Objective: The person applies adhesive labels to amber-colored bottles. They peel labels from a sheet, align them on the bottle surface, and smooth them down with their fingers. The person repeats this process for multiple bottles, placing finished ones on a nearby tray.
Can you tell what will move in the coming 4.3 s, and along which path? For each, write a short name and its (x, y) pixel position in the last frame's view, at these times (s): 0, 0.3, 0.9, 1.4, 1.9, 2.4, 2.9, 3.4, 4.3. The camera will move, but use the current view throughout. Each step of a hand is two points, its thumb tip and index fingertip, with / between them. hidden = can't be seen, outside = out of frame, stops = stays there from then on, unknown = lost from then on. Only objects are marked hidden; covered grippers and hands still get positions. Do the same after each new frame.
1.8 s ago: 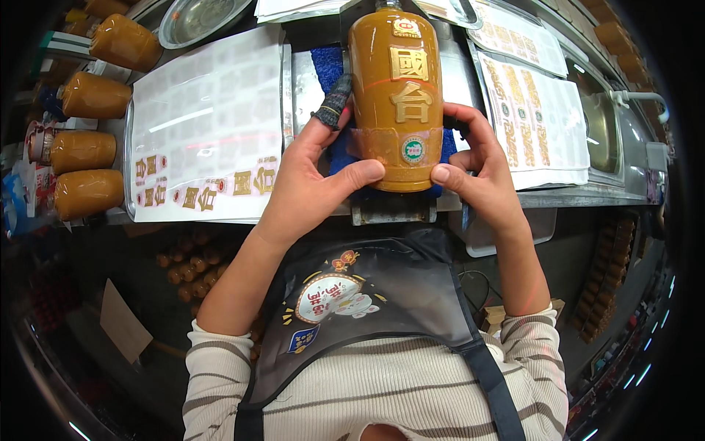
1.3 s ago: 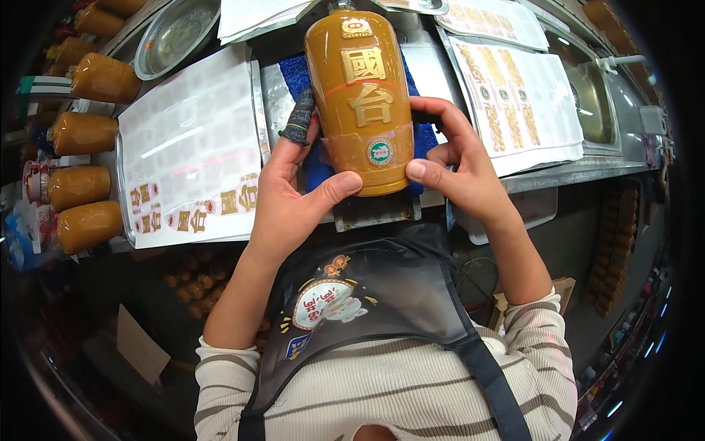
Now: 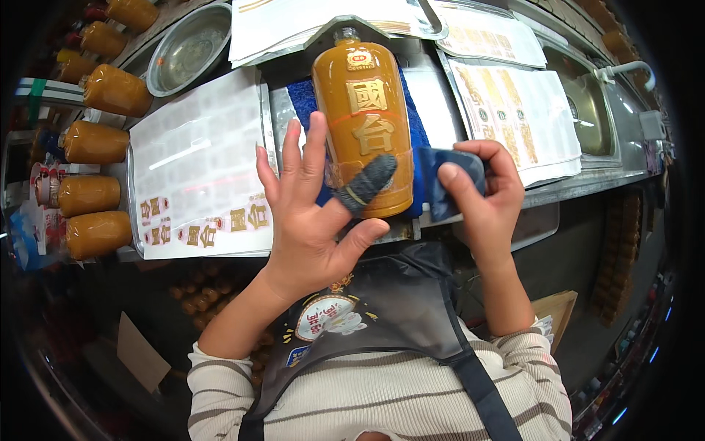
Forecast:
amber bottle with gold characters: (363, 123) (362, 122) (371, 116) (364, 125) (363, 126) (365, 128) (372, 120) (377, 118) (367, 125)
blue scraper: (449, 183) (440, 167) (391, 215) (455, 204) (431, 255) (447, 193) (393, 220) (405, 201) (391, 167)
left hand: (382, 218)/(372, 170) (378, 222)/(358, 207) (341, 232)/(321, 237) (375, 212)/(344, 141) (380, 212)/(341, 133) (364, 166)/(348, 134) (363, 169)/(352, 156) (358, 175)/(344, 127) (359, 223)/(348, 166)
right hand: (440, 163)/(450, 146) (432, 174)/(443, 154) (394, 251)/(366, 247) (451, 186)/(453, 141) (431, 253)/(416, 230) (441, 188)/(462, 158) (387, 212)/(383, 197) (397, 204)/(385, 179) (397, 175)/(391, 156)

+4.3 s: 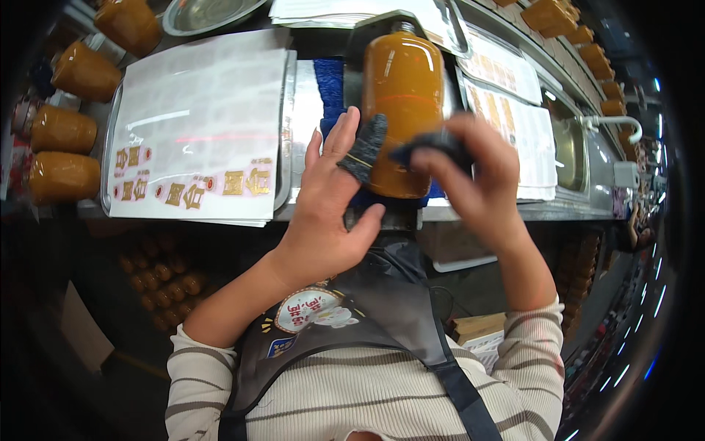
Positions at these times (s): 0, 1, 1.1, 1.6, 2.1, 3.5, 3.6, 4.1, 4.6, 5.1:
amber bottle with gold characters: (403, 112) (385, 116) (390, 117) (392, 116) (385, 116) (389, 115) stops
blue scraper: (427, 152) (452, 170) (424, 209) (462, 194) (448, 215) (443, 212) (444, 211) (443, 213) (473, 166) (449, 187)
left hand: (370, 206)/(378, 145) (379, 198)/(368, 121) (393, 196)/(386, 109) (405, 192)/(358, 100) (397, 140)/(366, 99) (422, 161)/(375, 122) (422, 163)/(374, 122) (429, 174)/(378, 119) (393, 207)/(364, 93) (395, 198)/(360, 94)
right hand: (429, 162)/(433, 141) (447, 174)/(453, 157) (440, 190)/(444, 178) (463, 153)/(452, 155) (423, 162)/(421, 153) (427, 155)/(434, 154) (428, 155)/(434, 153) (423, 158)/(432, 156) (481, 153)/(480, 136) (448, 171)/(455, 159)

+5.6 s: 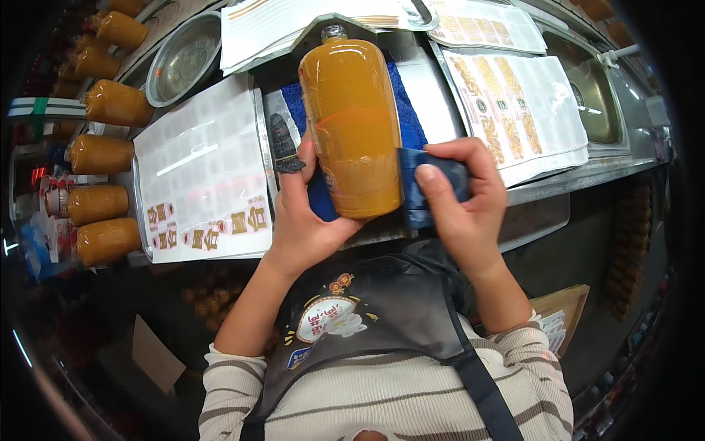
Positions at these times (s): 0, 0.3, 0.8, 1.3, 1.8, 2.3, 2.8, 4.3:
blue scraper: (430, 186) (427, 180) (417, 185) (403, 212) (402, 215) (396, 201) (454, 143) hidden
left hand: (373, 213)/(313, 132) (368, 215)/(312, 137) (354, 205)/(353, 163) (354, 206)/(319, 133) (368, 204)/(385, 128) (363, 211)/(366, 124) (239, 23)/(214, 29) (358, 219)/(335, 186)
right hand: (424, 168)/(431, 153) (421, 167)/(427, 151) (416, 199)/(418, 181) (411, 236)/(397, 226) (409, 231)/(398, 221) (397, 218)/(396, 205) (455, 128)/(450, 112) (431, 210)/(444, 211)

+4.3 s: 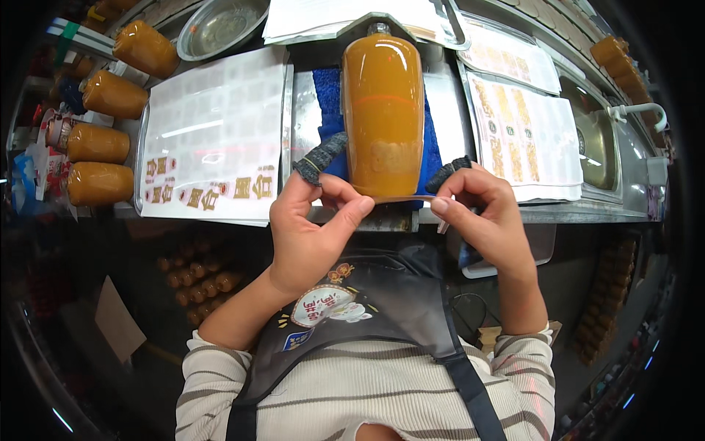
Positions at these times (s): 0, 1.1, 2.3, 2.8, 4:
blue scraper: hidden (453, 244) (437, 241) (450, 242) (464, 255)
thin gold label strip: (399, 200) (401, 192) (382, 184) (392, 187) (393, 192)
left hand: (367, 199)/(351, 163) (372, 189)/(346, 131) (372, 233)/(366, 209) (357, 226)/(348, 203) (355, 224)/(343, 204)
right hand: (435, 204)/(445, 208) (424, 193)/(433, 199) (407, 186)/(428, 191) (416, 188)/(427, 193) (433, 200)/(438, 203)

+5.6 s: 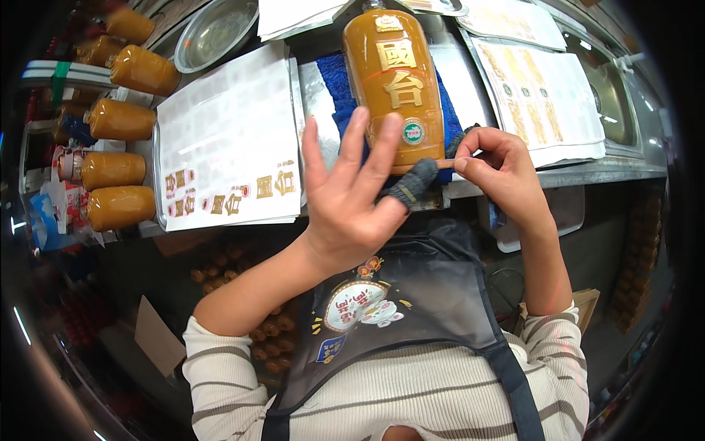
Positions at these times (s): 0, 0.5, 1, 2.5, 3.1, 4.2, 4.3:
left hand: (399, 195)/(402, 177) (382, 195)/(369, 150) (402, 190)/(417, 170) (392, 196)/(375, 160) (414, 178)/(414, 170) (403, 191)/(412, 170) (408, 188)/(418, 167)

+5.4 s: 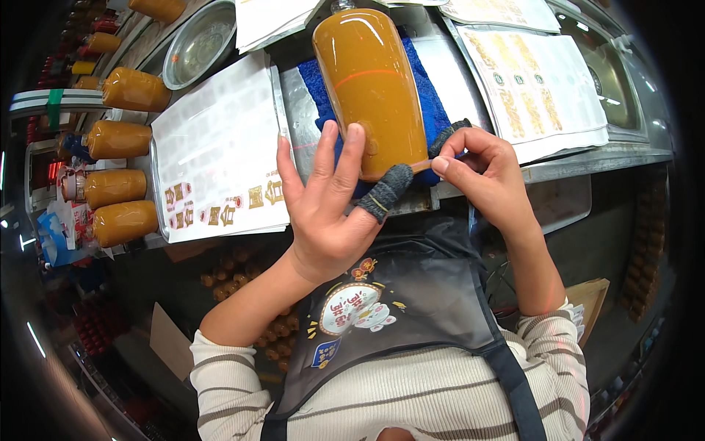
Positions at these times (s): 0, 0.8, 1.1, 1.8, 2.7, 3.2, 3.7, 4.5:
amber bottle with gold characters: (370, 93) (369, 93) (370, 90) (365, 93) (359, 94) (359, 95) (356, 91) (370, 84)
blue scraper: (475, 220) (431, 203) (419, 225) (432, 229) (419, 228) (421, 229) (442, 231) hidden
thin gold label strip: (412, 169) (395, 174) (406, 171) (396, 173) (379, 173) (375, 174) (396, 163) (392, 159)
left hand: (371, 193)/(392, 172) (371, 208)/(355, 183) (374, 204)/(362, 187) (373, 198)/(378, 166) (367, 193)/(365, 178) (369, 192)/(368, 182) (391, 188)/(382, 183) (364, 162)/(344, 109)
right hand: (435, 162)/(444, 169) (392, 185)/(432, 146) (387, 175)/(432, 139) (409, 165)/(426, 143) (406, 159)/(417, 140) (408, 158)/(416, 138) (443, 176)/(437, 153) (395, 211)/(376, 192)

